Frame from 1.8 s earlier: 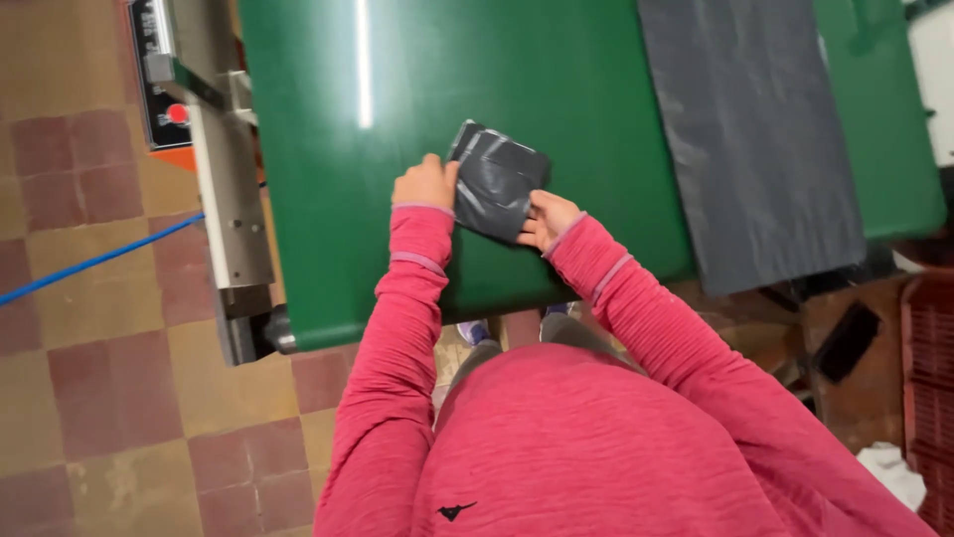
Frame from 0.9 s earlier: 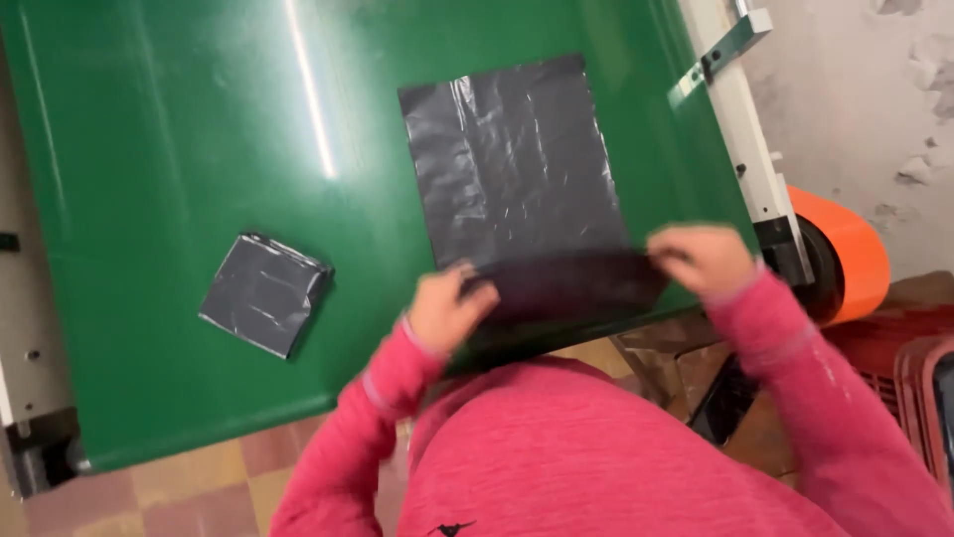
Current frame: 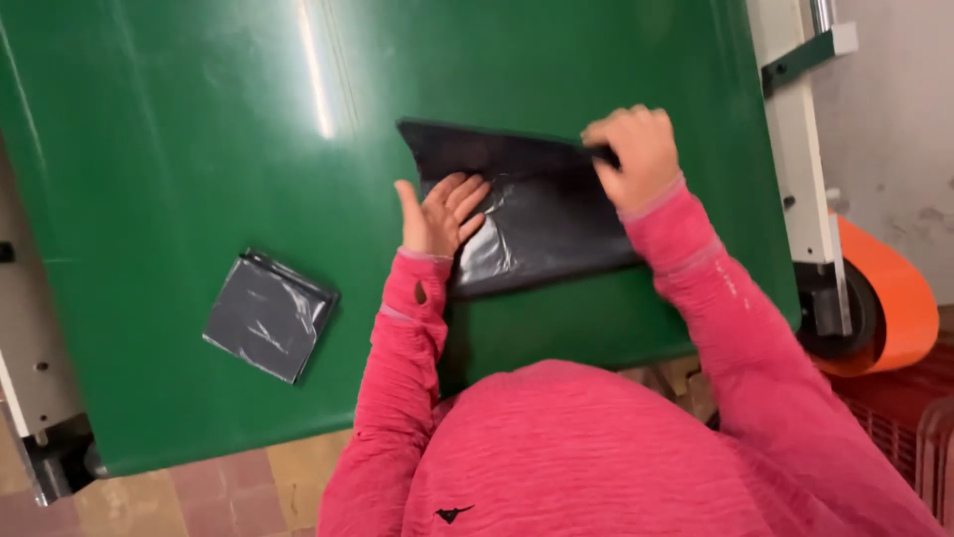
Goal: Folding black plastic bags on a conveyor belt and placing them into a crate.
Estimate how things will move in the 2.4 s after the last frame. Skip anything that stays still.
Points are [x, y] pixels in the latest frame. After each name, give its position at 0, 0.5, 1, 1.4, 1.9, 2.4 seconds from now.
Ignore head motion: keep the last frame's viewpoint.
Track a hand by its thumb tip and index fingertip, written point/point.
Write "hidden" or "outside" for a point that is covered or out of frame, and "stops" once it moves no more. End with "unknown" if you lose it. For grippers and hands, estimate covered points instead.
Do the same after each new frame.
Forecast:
black plastic bag: [534, 206] [531, 232] [560, 235] [585, 235] [392, 260] [382, 276]
left hand: [406, 185]/[463, 175] [475, 303]/[456, 272] [522, 206]/[521, 246] [540, 225]/[527, 217] [309, 308]/[291, 304] [331, 291]/[302, 258]
right hand: [596, 163]/[590, 153] [587, 283]/[576, 259] [577, 296]/[569, 292] [611, 266]/[606, 254] [407, 289]/[409, 258] [373, 323]/[398, 294]

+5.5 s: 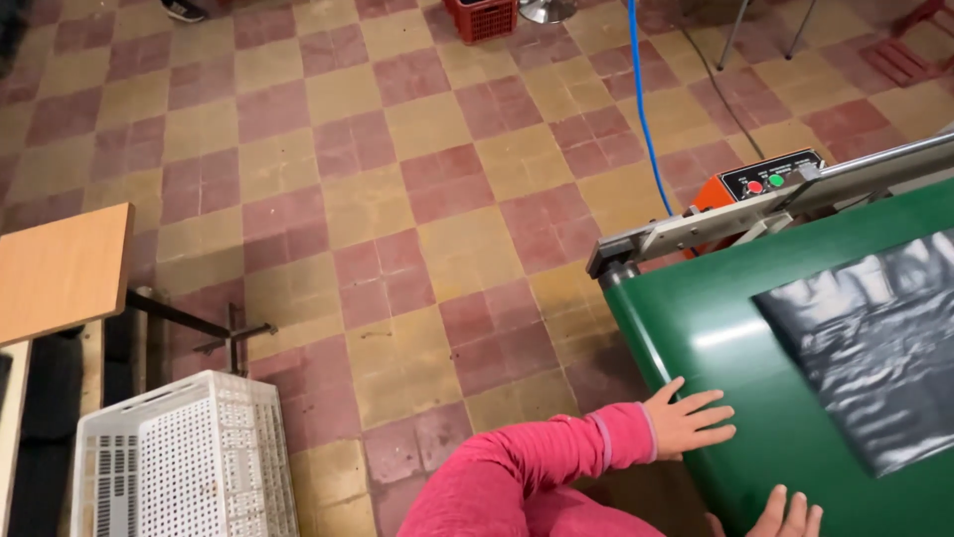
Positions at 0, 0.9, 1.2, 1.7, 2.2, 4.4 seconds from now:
black plastic bag: [879, 346] [860, 407] [840, 407] [861, 404] [810, 393] [779, 432]
left hand: [678, 462]/[733, 435] [653, 389]/[669, 377] [837, 312]/[834, 298] [834, 314]/[852, 287] [732, 282]/[751, 321] outside
right hand: [711, 507]/[780, 490] outside outside [919, 429]/[943, 427] [812, 479]/[823, 465] outside

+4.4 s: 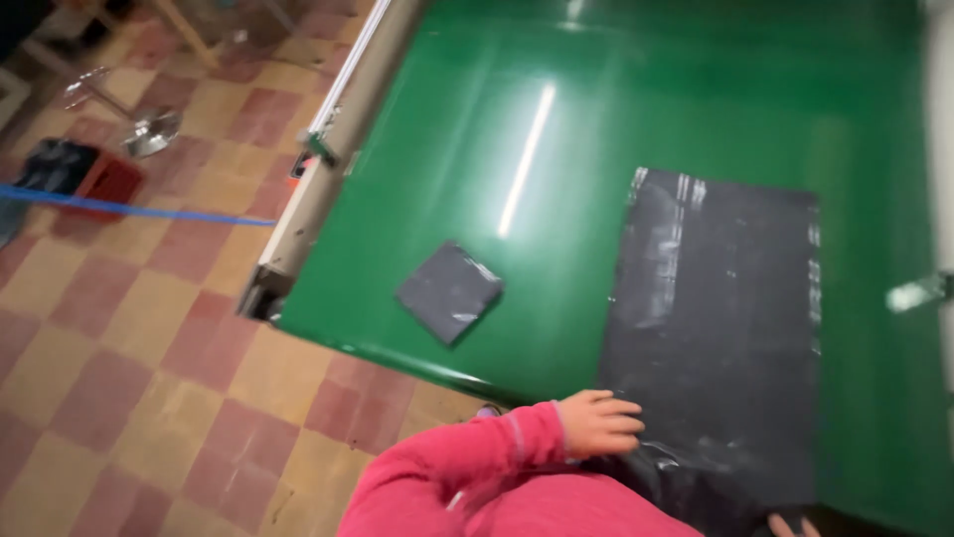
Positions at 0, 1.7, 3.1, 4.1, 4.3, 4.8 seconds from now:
black plastic bag: [450, 292] [450, 292] [450, 292] [450, 292] [472, 257] [491, 308]
black plastic bag: [715, 343] [709, 313] [701, 326] [629, 315] [497, 304] [495, 304]
left hand: [608, 443]/[632, 441] [647, 226]/[633, 233] [633, 367]/[639, 355] [570, 298]/[563, 286] [455, 267]/[440, 259] [481, 294]/[476, 281]
right hand: [771, 516]/[783, 502] [766, 245]/[775, 243] [673, 390]/[678, 343] [628, 332]/[636, 313] [506, 316]/[514, 300] [495, 310]/[534, 257]

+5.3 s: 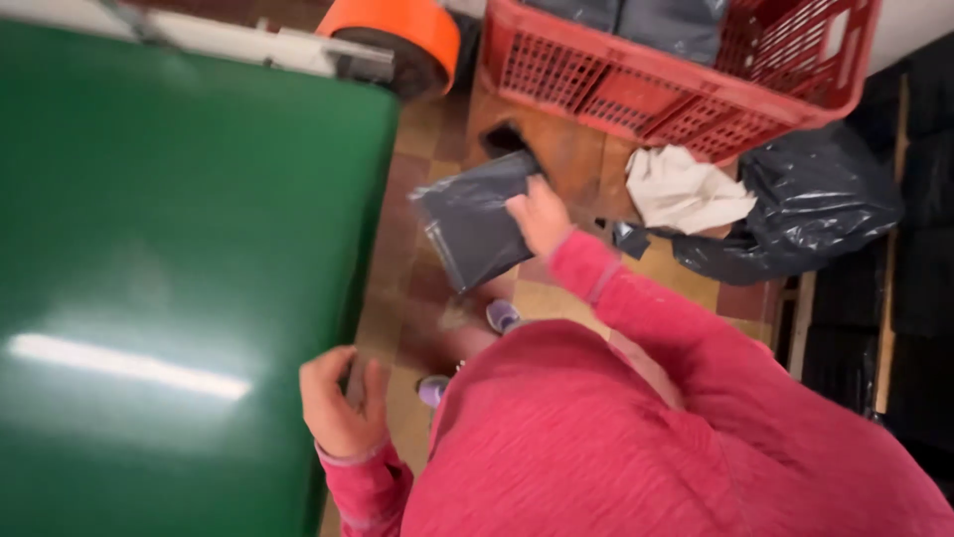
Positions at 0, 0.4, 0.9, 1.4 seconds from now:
black plastic bag: [480, 224] [686, 6] hidden hidden
black plastic bag: [480, 218] [686, 0] hidden hidden
left hand: [371, 362]/[343, 356] [426, 346]/[413, 336] [396, 383]/[363, 380] outside
right hand: [511, 204]/[513, 190] outside [488, 189]/[477, 163] [324, 527]/outside

